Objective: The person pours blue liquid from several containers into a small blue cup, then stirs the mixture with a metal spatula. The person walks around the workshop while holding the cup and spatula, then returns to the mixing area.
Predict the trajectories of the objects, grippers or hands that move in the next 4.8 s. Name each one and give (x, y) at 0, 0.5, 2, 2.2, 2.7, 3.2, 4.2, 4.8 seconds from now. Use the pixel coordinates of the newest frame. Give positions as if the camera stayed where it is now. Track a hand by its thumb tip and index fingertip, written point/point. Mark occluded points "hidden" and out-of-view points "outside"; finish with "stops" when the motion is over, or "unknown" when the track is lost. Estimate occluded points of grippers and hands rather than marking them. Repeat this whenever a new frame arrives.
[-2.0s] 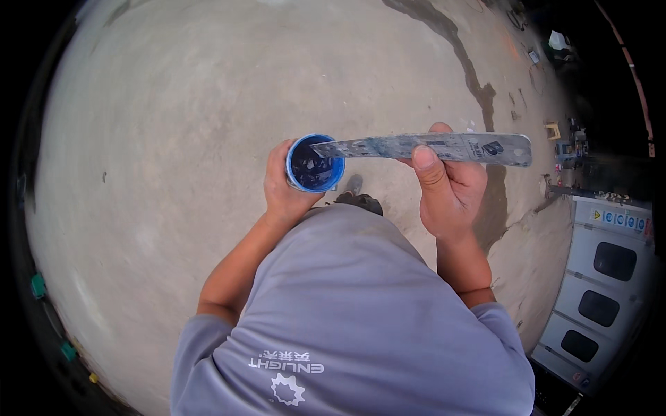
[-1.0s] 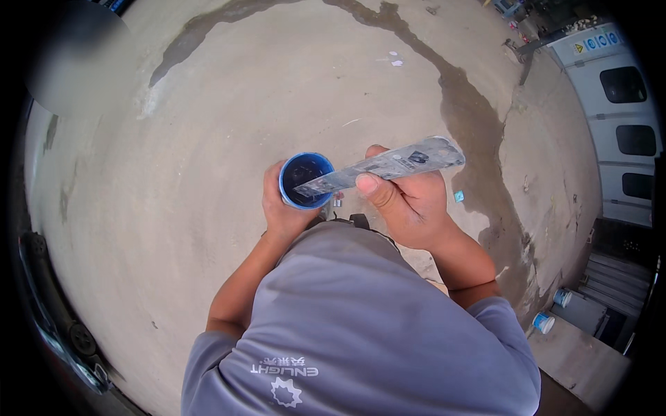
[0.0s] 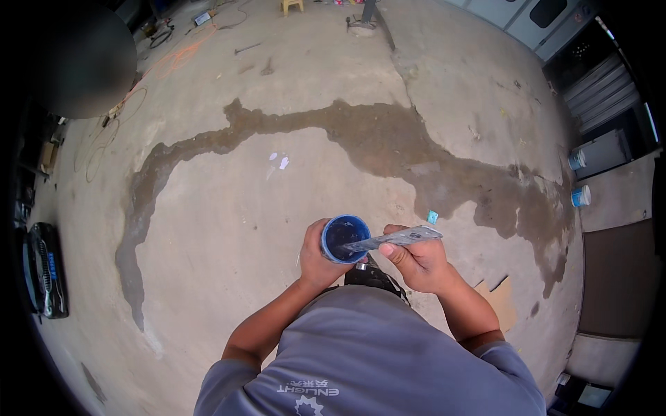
spray gun with blue paint cup: (346, 239) (356, 117) outside outside outside outside outside outside
long metal spatula: (391, 239) (399, 69) outside outside outside outside outside outside
left hand: (363, 255)/(333, 223) (372, 128)/(349, 105) outside outside outside outside outside outside
right hand: (380, 243)/(388, 249) (396, 71)/(390, 76) outside outside outside outside outside outside

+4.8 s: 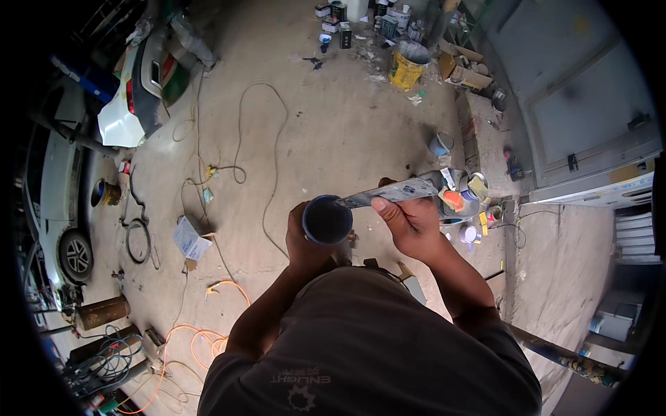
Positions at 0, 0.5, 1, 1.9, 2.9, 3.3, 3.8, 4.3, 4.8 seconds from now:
spray gun with blue paint cup: (327, 220) (337, 92) (344, 31) outside outside outside stops
long metal spatula: (388, 192) (365, 45) outside outside outside outside outside outside outside
left hand: (347, 229)/(315, 205) (349, 103)/(327, 82) (356, 38)/(338, 25) outside outside outside outside stops
right hand: (373, 209)/(371, 209) (353, 47)/(354, 51) outside outside outside outside outside stops

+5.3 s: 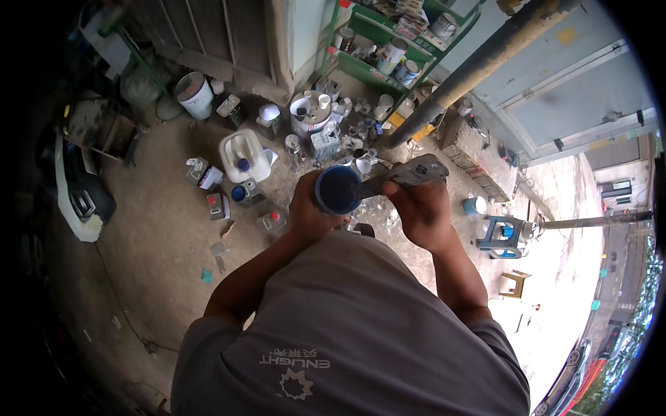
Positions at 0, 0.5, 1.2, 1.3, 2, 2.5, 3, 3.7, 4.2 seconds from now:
long metal spatula: (399, 178) (406, 173) (401, 176) (411, 166) (402, 176) (442, 189) (474, 204) (474, 209) (471, 209)
right hand: (389, 185)/(387, 184) (397, 179)/(397, 173) (392, 183)/(391, 176) (402, 172)/(398, 168) (394, 181)/(391, 172) (460, 194)/(454, 187) (536, 253)/(558, 220) (542, 261)/(561, 224) (536, 256)/(555, 221)

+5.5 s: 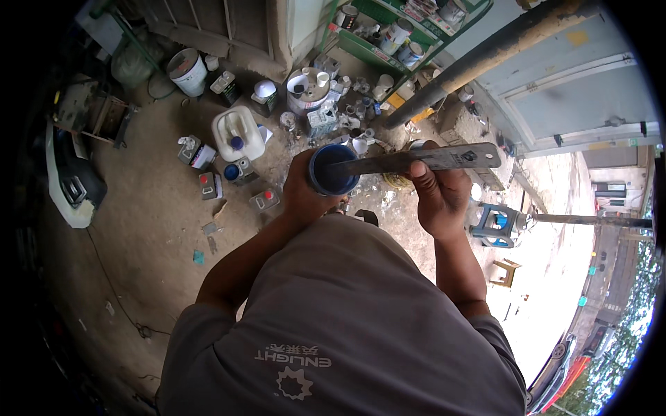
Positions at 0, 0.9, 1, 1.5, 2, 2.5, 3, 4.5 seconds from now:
spray gun with blue paint cup: (334, 171) (331, 174) (331, 175) (333, 176) (334, 174) (332, 173) (328, 171) (344, 155)
long metal spatula: (416, 160) (412, 169) (410, 161) (404, 165) (402, 177) (403, 176) (428, 179) (435, 150)
left hand: (343, 187)/(321, 152) (340, 193)/(318, 156) (339, 194)/(318, 157) (340, 196)/(319, 158) (341, 196)/(318, 156) (341, 193)/(317, 157) (340, 191)/(315, 155) (355, 169)/(334, 136)
right hand: (409, 164)/(403, 165) (400, 174)/(398, 168) (399, 170)/(397, 165) (393, 174)/(393, 169) (393, 181)/(395, 171) (397, 179)/(394, 171) (436, 186)/(433, 175) (482, 151)/(477, 140)

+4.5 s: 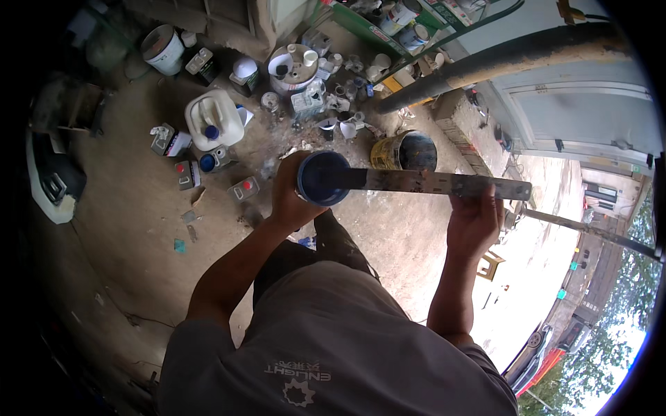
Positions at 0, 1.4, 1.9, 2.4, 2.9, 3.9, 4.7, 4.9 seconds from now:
spray gun with blue paint cup: (323, 179) (289, 179) (285, 170) (307, 172) (325, 201) (481, 308) (540, 302) (551, 295)
round gray cup lid: (207, 162) (207, 162) (207, 162) (208, 162) (203, 190) (514, 333) (559, 321) (566, 310)
left hand: (336, 194)/(311, 156) (293, 168)/(267, 147) (265, 175)/(236, 144) (216, 165)/(202, 161) (194, 195)/(196, 190) (492, 343)/(520, 321) (548, 325)/(562, 312) (561, 312)/(569, 303)
right hand: (491, 194)/(487, 178) (302, 181)/(291, 167) (276, 174)/(269, 169) (284, 186)/(281, 177) (297, 213)/(294, 202) (435, 314)/(436, 308) (498, 304)/(501, 300) (513, 299)/(514, 296)

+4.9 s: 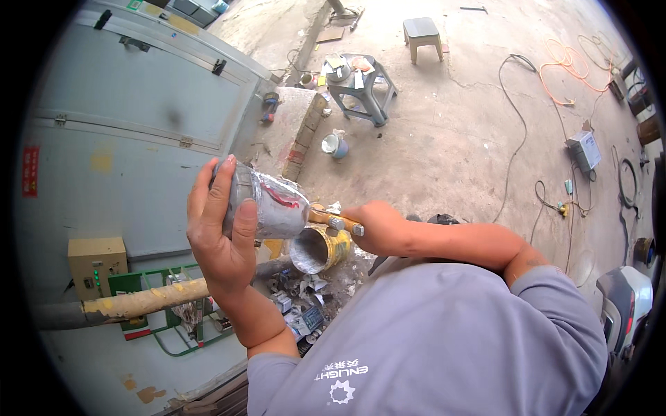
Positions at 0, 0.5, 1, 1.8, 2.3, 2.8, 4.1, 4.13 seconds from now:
spray gun with blue paint cup: (276, 206) (275, 106) (242, 83) (254, 44) (262, 23) (264, 14) (137, 105) (137, 105)
round gray cup lid: (233, 200) (232, 92) (213, 76) (245, 40) (256, 17) (258, 4) (130, 108) (130, 108)
gray metal booth door: (151, 88) (151, 88) (151, 88) (151, 88) (122, 97) (152, 131) (92, 217) (89, 219)
left hand: (257, 202)/(230, 162) (249, 98)/(259, 56) (241, 66)/(215, 37) (149, 41)/(147, 48) (126, 58)/(128, 64) (110, 98)/(115, 99) (115, 133)/(113, 136) (114, 134)/(112, 137)
right hand: (355, 231)/(349, 227) (355, 132)/(324, 134) (304, 94)/(284, 99) (265, 51)/(257, 47) (270, 28)/(267, 25) (267, 25)/(266, 22) (146, 98)/(143, 101) (147, 98)/(143, 101)

